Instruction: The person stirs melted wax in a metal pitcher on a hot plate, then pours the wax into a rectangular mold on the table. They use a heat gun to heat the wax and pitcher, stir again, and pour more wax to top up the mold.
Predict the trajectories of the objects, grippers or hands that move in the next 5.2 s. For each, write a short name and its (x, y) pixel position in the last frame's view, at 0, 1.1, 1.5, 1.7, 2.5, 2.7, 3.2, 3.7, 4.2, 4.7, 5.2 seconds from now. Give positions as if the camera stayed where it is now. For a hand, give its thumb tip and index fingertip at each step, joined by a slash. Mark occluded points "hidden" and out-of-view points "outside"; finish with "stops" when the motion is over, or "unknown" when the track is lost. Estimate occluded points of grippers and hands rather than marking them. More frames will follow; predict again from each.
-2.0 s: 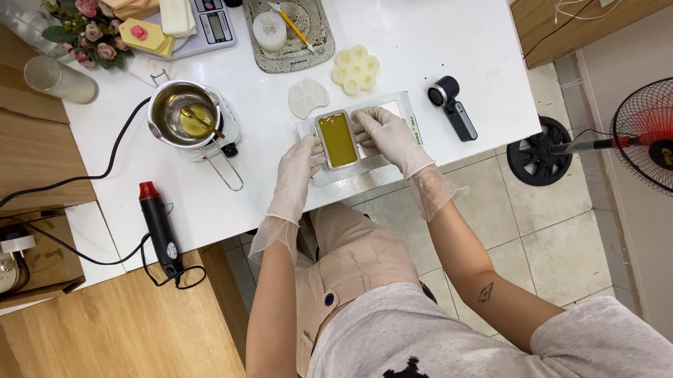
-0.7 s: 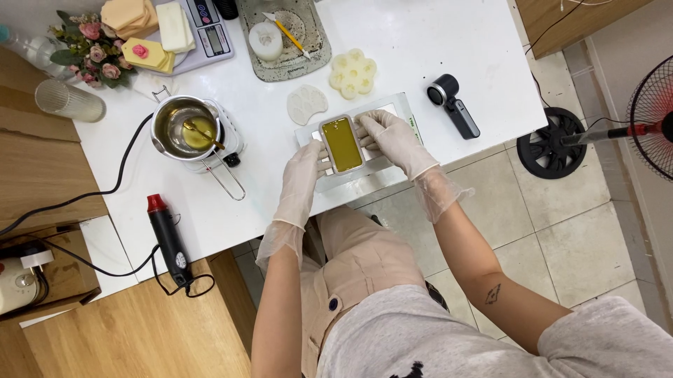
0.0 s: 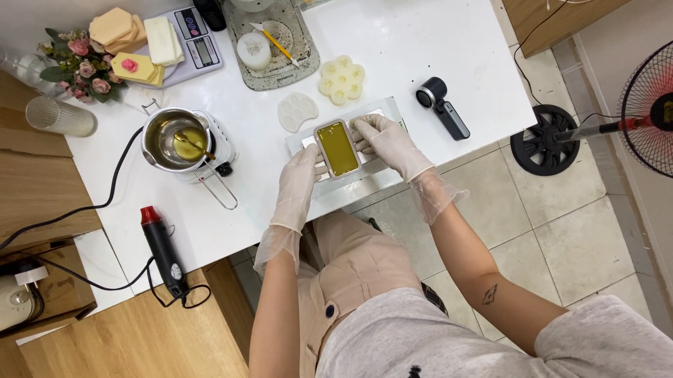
rectangular mold filled with yellow wax: (338, 149) (357, 134) (362, 130) (365, 128) (370, 124) (370, 124) (369, 122) (370, 121) (371, 121) (365, 136) (365, 136)
left hand: (312, 146)/(317, 150) (330, 132)/(335, 137) (334, 129)/(338, 135) (337, 127)/(340, 133) (344, 124)/(347, 131) (344, 122)/(348, 130) (343, 122)/(346, 129) (343, 123)/(345, 129) (342, 122)/(347, 127) (333, 133)/(343, 137) (261, 210)/(278, 200)
right hand: (357, 123)/(353, 128) (375, 112)/(370, 118) (380, 108)/(374, 115) (383, 106)/(376, 112) (389, 101)/(382, 108) (390, 100)/(382, 107) (389, 97)/(381, 104) (387, 97)/(381, 104) (388, 96)/(383, 104) (395, 102)/(388, 108) (417, 121)/(413, 122)

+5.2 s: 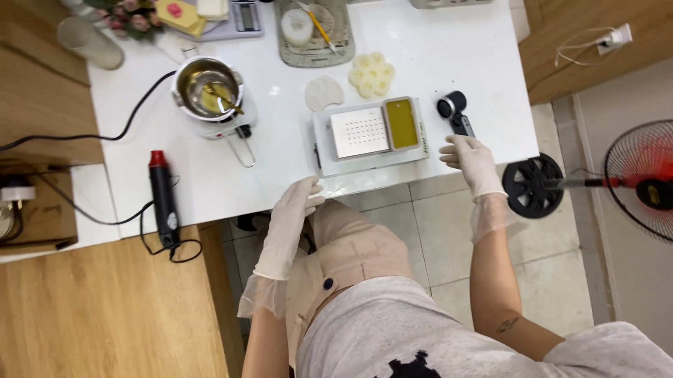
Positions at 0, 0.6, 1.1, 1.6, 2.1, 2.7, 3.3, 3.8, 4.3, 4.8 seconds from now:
empty gray rectangular mold: hidden hidden hidden hidden hidden outside (367, 134) (388, 119) (393, 125) (396, 120)
left hand: (304, 181)/(316, 179) (163, 286)/(179, 263) outside unknown
right hand: (456, 135)/(449, 137) (441, 67)/(427, 64) (320, 71)/(316, 71) (346, 74)/(342, 78) (355, 70)/(352, 75) (343, 132)/(327, 131) (528, 85)/(509, 83) (521, 76)/(506, 75) (478, 113)/(473, 112) (479, 108)/(474, 107)

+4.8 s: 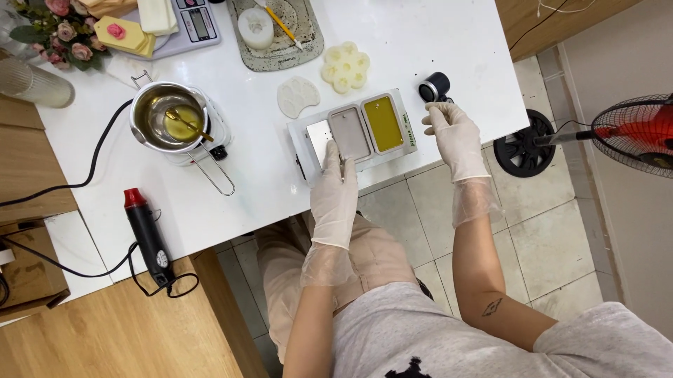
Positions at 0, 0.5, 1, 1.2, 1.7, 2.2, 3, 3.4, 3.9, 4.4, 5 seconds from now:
metal pitcher with wire handle: (170, 118) (170, 118) (177, 133) (173, 127) (177, 127) (164, 130) (164, 130) (164, 130) (164, 130) (177, 140) (174, 144)
gold spoon: (189, 125) (189, 125) (182, 139) (183, 132) (171, 143) (165, 160) stops
black heat gun with red nozzle: (149, 238) (149, 238) (149, 238) (149, 238) (149, 238) (146, 233) (160, 262) (160, 258) (241, 187) (257, 186) (252, 200)
left hand: (351, 163)/(330, 142) (193, 187)/(189, 187) (210, 174)/(240, 166) (212, 169)/(243, 166) (217, 166)/(246, 167) (165, 254)/(137, 268) (198, 317)/(141, 330) (222, 319)/(209, 324) (217, 322)/(197, 317) (221, 187)/(235, 176) (151, 193)/(151, 187)
right hand: (432, 111)/(428, 109) (362, 129)/(350, 127) (205, 152)/(225, 132) (211, 135)/(220, 129) (190, 155)/(204, 139) (266, 247)/(260, 246) (172, 271)/(168, 249) (187, 313)/(170, 262) (264, 186)/(241, 173) (279, 184)/(261, 180) (276, 203)/(272, 209)

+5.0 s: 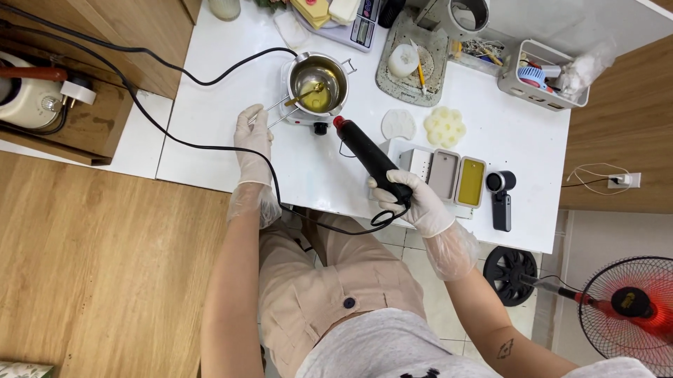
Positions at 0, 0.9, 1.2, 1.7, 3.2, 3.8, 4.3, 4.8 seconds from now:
left hand: (265, 112)/(264, 108) (248, 111)/(250, 105) (248, 110)/(251, 107) (245, 114)/(249, 113) (243, 117)/(246, 115) (242, 124)/(246, 121) (268, 168)/(254, 173) (274, 171)/(253, 176)
right hand: (391, 173)/(374, 178) (387, 179)/(374, 189) (388, 177)/(374, 187) (391, 173)/(375, 182) (396, 162)/(378, 169) stops

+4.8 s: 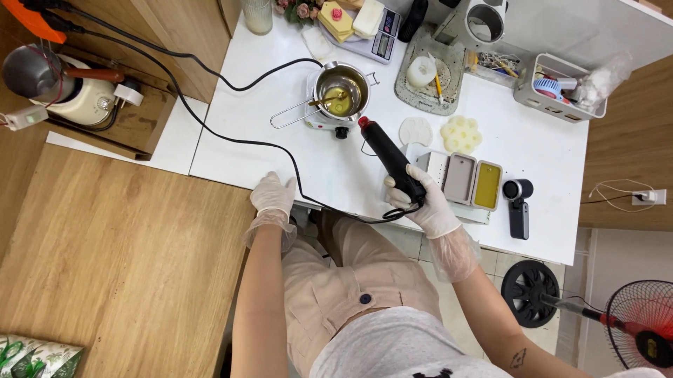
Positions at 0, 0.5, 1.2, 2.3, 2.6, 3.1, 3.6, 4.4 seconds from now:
right hand: (411, 167)/(394, 173) (413, 162)/(394, 168) (413, 155)/(395, 159) (408, 163)/(390, 167) (407, 165)/(389, 170) (410, 159)/(391, 164) (406, 162)/(387, 165) (411, 160)/(394, 168)

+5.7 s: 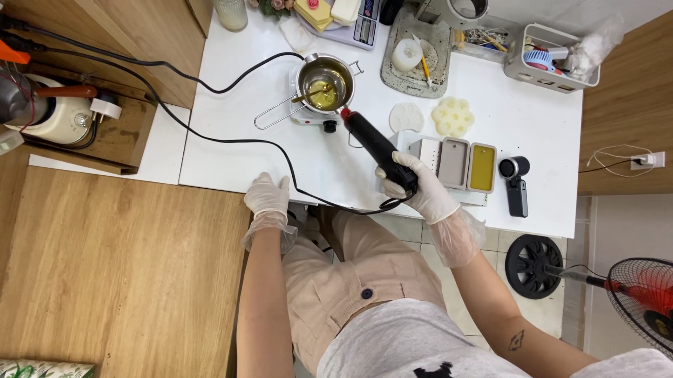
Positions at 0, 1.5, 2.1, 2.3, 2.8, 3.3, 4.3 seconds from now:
black heat gun with red nozzle: (377, 149) (367, 155) (354, 155) (353, 156) (352, 154) (351, 153) (371, 151)
right hand: (397, 152)/(384, 175) (387, 156)/(377, 174) (360, 165)/(354, 149) (358, 164)/(352, 150) (358, 160)/(351, 148) (359, 160)/(352, 147) (382, 157)/(373, 148)

